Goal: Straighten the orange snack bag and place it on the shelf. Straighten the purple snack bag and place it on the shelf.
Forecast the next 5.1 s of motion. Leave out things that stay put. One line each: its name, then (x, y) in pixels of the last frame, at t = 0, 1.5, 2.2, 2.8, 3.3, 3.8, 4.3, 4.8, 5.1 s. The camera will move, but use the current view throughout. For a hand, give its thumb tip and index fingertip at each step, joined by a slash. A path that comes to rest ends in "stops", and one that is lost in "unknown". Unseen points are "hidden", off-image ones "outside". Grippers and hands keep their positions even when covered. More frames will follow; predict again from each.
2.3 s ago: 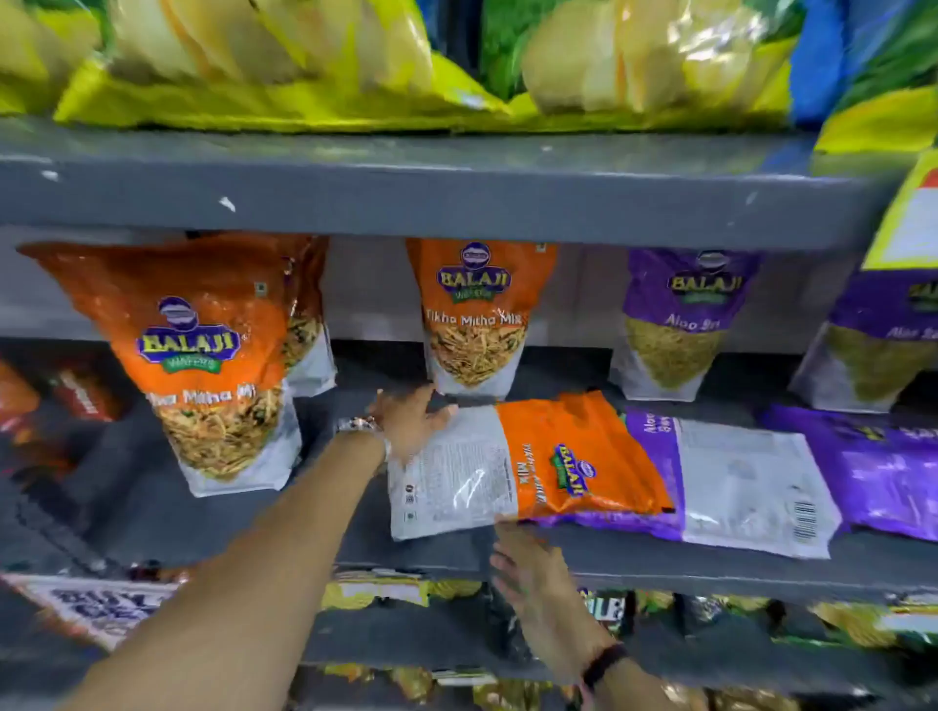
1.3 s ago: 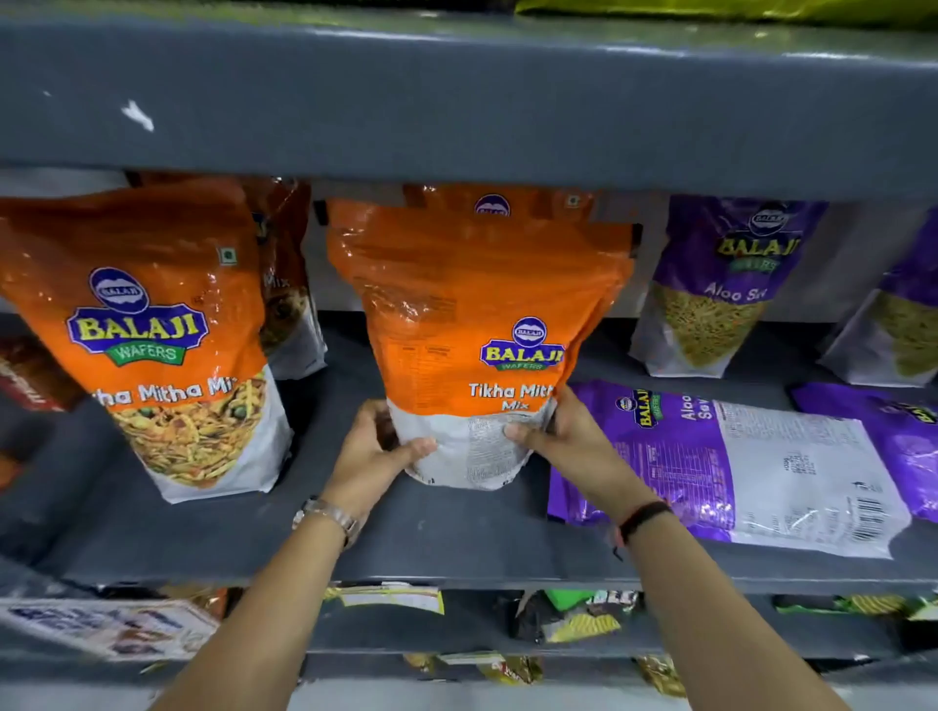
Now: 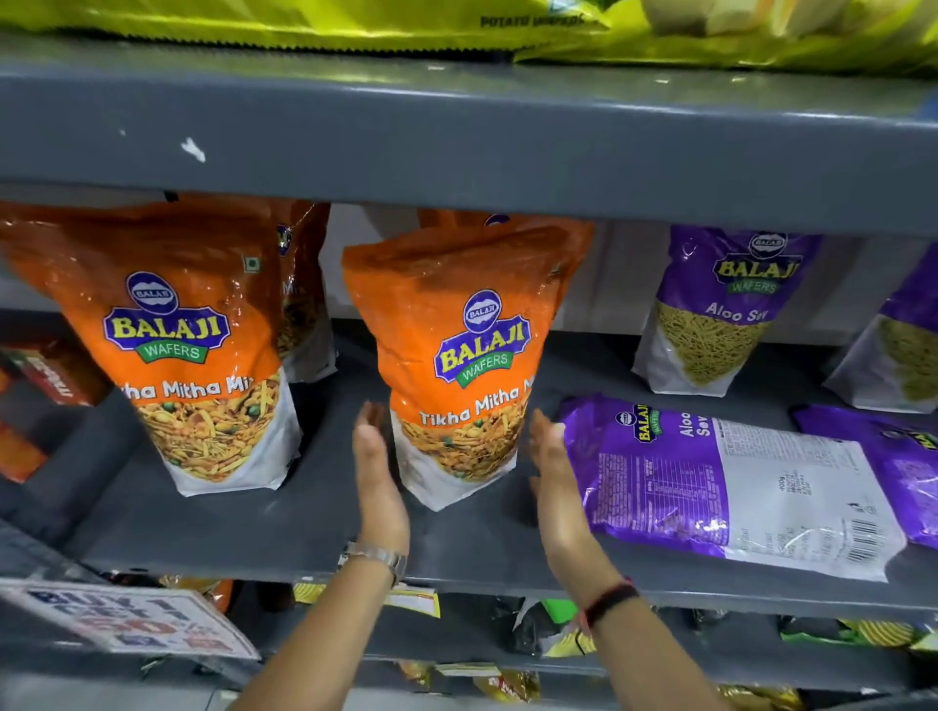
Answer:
orange Balaji snack bag: (462, 359) (504, 366) stops
purple Aloo Sev snack bag: (725, 484) (699, 490) (770, 381) (805, 392) (789, 383) stops
purple Aloo Sev snack bag: (894, 462) (894, 462) (894, 462) (894, 462) (894, 462) (894, 462) (865, 492) (845, 461) (894, 407)
left hand: (372, 409)/(379, 388) (710, 501)/(651, 496) (720, 404)/(690, 379) (820, 447)/(735, 418) (778, 435)/(701, 398) (720, 445)/(657, 435) outside/(933, 525) outside outside
right hand: (556, 413)/(528, 387) (763, 459)/(729, 438) (867, 401)/(801, 398) (862, 425)/(789, 421) (880, 430)/(804, 399) outside/(855, 408) outside outside outside

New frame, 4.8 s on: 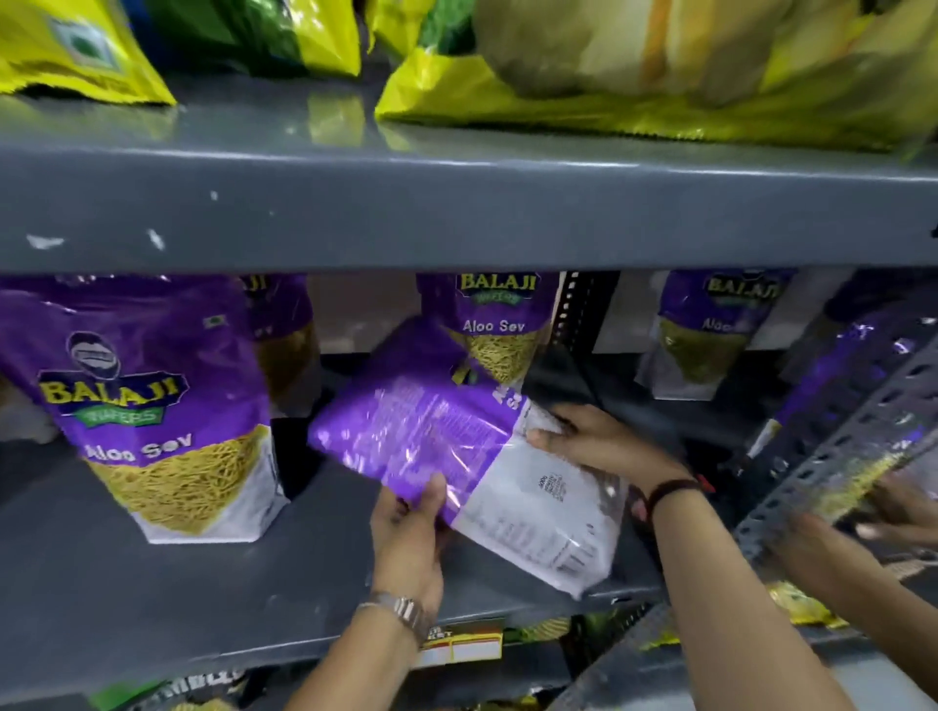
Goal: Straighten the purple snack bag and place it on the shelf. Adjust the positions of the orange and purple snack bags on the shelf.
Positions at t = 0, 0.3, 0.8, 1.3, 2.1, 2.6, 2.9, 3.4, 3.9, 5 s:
purple Aloo Sev snack bag: (154, 410) (154, 410) (154, 410) (154, 410) (154, 410) (154, 410) (154, 410) (154, 410) (154, 410) (197, 431)
purple Aloo Sev snack bag: (476, 462) (495, 403) (517, 411) (501, 414) (508, 404) (527, 416) (525, 417) (526, 416) (544, 415) (544, 415)
left hand: (440, 475)/(432, 455) (446, 394)/(448, 377) (414, 439)/(407, 421) (438, 480)/(449, 438) (484, 529)/(449, 461) (493, 549)/(450, 485) (494, 554)/(451, 487) (489, 553)/(449, 482) (188, 548)/(101, 505) (155, 579)/(171, 531)
right hand: (521, 433)/(518, 427) (522, 454)/(529, 429) (607, 438)/(546, 449) (579, 438)/(558, 413) (513, 526)/(538, 451) (545, 547)/(561, 486) (543, 541)/(562, 489) (541, 548)/(561, 491) (318, 569)/(342, 512) (258, 561)/(290, 506)

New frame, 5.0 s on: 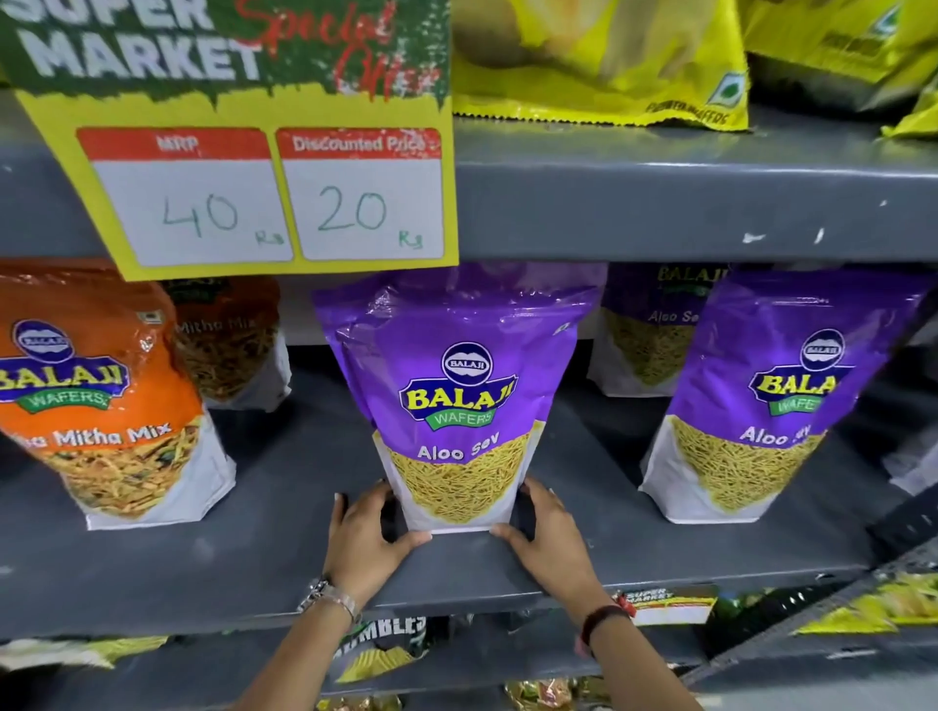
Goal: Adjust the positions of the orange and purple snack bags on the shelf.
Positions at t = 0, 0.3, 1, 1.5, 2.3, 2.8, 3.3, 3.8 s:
orange Balaji snack bag: (95, 399) (95, 399) (95, 399) (135, 407) (136, 410) (107, 412) stops
purple Aloo Sev snack bag: (459, 403) (461, 403) (492, 404) stops
left hand: (430, 529)/(405, 492) (429, 534)/(404, 497) (143, 528)/(41, 492) (105, 540)/(116, 474) (104, 548)/(122, 486) (80, 539)/(38, 480) outside outside
right hand: (492, 521)/(507, 475) (490, 528)/(508, 475) (242, 532)/(296, 452) (188, 533)/(232, 482) (192, 550)/(241, 496) (186, 565)/(216, 517) outside/(22, 464) outside

